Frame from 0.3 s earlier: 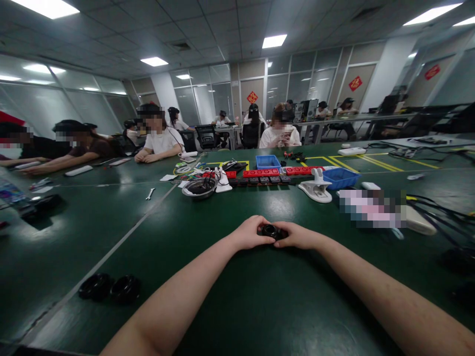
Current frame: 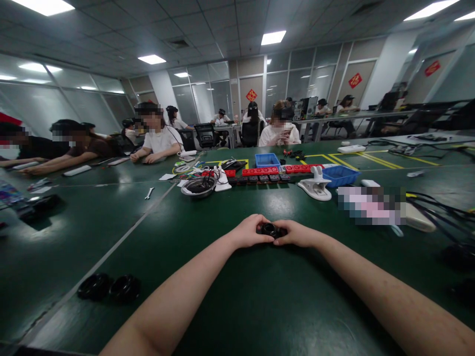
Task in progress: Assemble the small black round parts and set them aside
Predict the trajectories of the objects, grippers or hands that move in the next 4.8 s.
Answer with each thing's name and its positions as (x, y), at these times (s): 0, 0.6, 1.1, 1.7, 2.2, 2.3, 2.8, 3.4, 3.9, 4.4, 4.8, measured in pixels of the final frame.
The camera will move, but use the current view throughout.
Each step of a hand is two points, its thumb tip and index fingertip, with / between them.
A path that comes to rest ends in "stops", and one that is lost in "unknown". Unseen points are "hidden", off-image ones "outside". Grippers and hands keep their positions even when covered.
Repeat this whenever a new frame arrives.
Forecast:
right hand: (275, 244)/(268, 235) (271, 245)/(275, 234) (268, 242)/(269, 228) (276, 243)/(267, 235) (274, 243)/(270, 235) (273, 243)/(272, 235) (266, 237)/(272, 230) (275, 243)/(269, 236) (274, 244)/(273, 236) (268, 237)/(274, 232) (274, 245)/(266, 232)

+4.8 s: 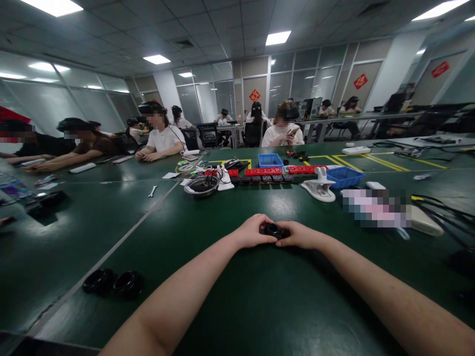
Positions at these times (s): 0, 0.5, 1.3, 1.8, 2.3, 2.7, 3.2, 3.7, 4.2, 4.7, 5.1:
right hand: (278, 246)/(269, 232) (278, 245)/(271, 235) (273, 245)/(272, 231) (280, 245)/(275, 239) (279, 245)/(273, 237) (275, 246)/(277, 234) (273, 246)/(272, 232) (279, 243)/(272, 237) (279, 243)/(273, 236) (277, 244)/(280, 235) (269, 239)/(276, 233)

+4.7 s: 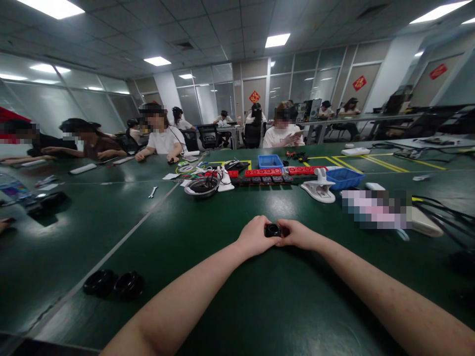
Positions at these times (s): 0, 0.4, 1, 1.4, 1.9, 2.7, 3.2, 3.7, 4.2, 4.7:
black round ring housing: (271, 232) (269, 230) (267, 231) (269, 234) (261, 227) (214, 217) (138, 247) (121, 261) stops
small black round insert: (272, 229) (270, 226) (271, 229) (273, 230) (284, 222) (284, 229) (284, 232) (283, 233) (284, 237) hidden
left hand: (281, 241)/(271, 228) (277, 235)/(267, 225) (276, 242)/(274, 226) (278, 248)/(271, 231) (269, 236)/(263, 224) (220, 227)/(215, 217) (149, 257)/(139, 248) unknown
right hand: (277, 245)/(280, 235) (269, 240)/(277, 234) (274, 230)/(271, 221) (269, 239)/(270, 226) (280, 228)/(281, 215) (277, 234)/(277, 225) (277, 235)/(276, 225) (277, 235)/(275, 225) (287, 220)/(283, 206) (295, 207)/(288, 205)

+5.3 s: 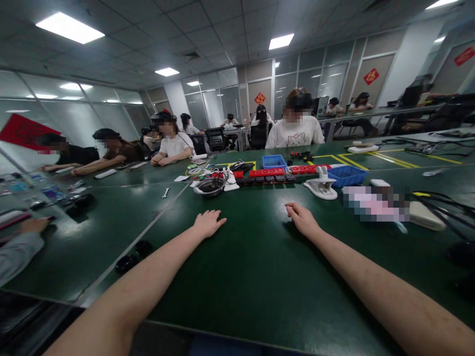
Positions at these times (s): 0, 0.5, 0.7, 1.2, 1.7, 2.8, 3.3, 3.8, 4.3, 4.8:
small black round insert: hidden hidden (167, 215) (140, 236) (139, 242) hidden (142, 244) stops
black round lens-like assembly: (463, 255) hidden hidden hidden hidden hidden hidden (471, 252) (436, 252) (304, 230)
right hand: (287, 208)/(284, 207) (285, 210)/(283, 210) (285, 209)/(282, 211) (283, 210)/(281, 212) (282, 210)/(281, 213) (285, 209)/(282, 211) (341, 193)/(335, 187) outside (434, 251)/(429, 241) (306, 231)/(300, 222)

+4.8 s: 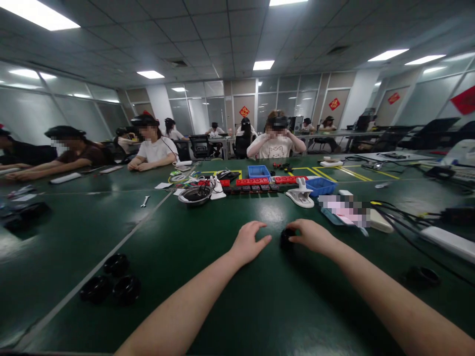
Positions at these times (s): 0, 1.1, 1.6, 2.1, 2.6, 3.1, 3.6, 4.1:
black round lens-like assembly: (289, 237) (268, 225) (265, 226) stops
left hand: (271, 238)/(268, 227) (269, 233)/(270, 221) (269, 231)/(260, 222) (263, 234)/(264, 223) (266, 235)/(266, 223) (268, 231)/(260, 224) (266, 236)/(266, 225) (266, 237)/(267, 226)
right hand: (291, 238)/(285, 229) (271, 236)/(265, 229) (262, 236)/(268, 230) (264, 239)/(258, 227) (265, 240)/(260, 231) (261, 237)/(265, 231) (266, 240)/(259, 230) (268, 241)/(260, 232)

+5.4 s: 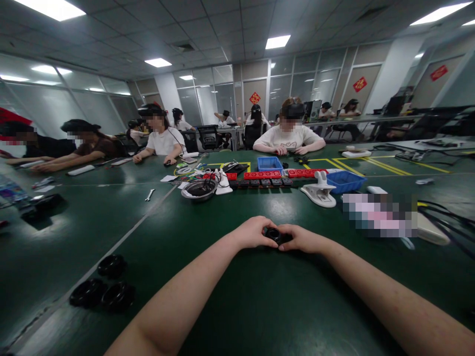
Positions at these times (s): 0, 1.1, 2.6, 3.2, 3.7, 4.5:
left hand: (278, 247)/(278, 232) (280, 239)/(269, 225) (282, 239)/(270, 226) (279, 246)/(277, 231) (279, 248)/(279, 232) (283, 247)/(275, 230)
right hand: (281, 250)/(271, 240) (270, 244)/(275, 233) (271, 244)/(278, 237) (280, 250)/(270, 235) stops

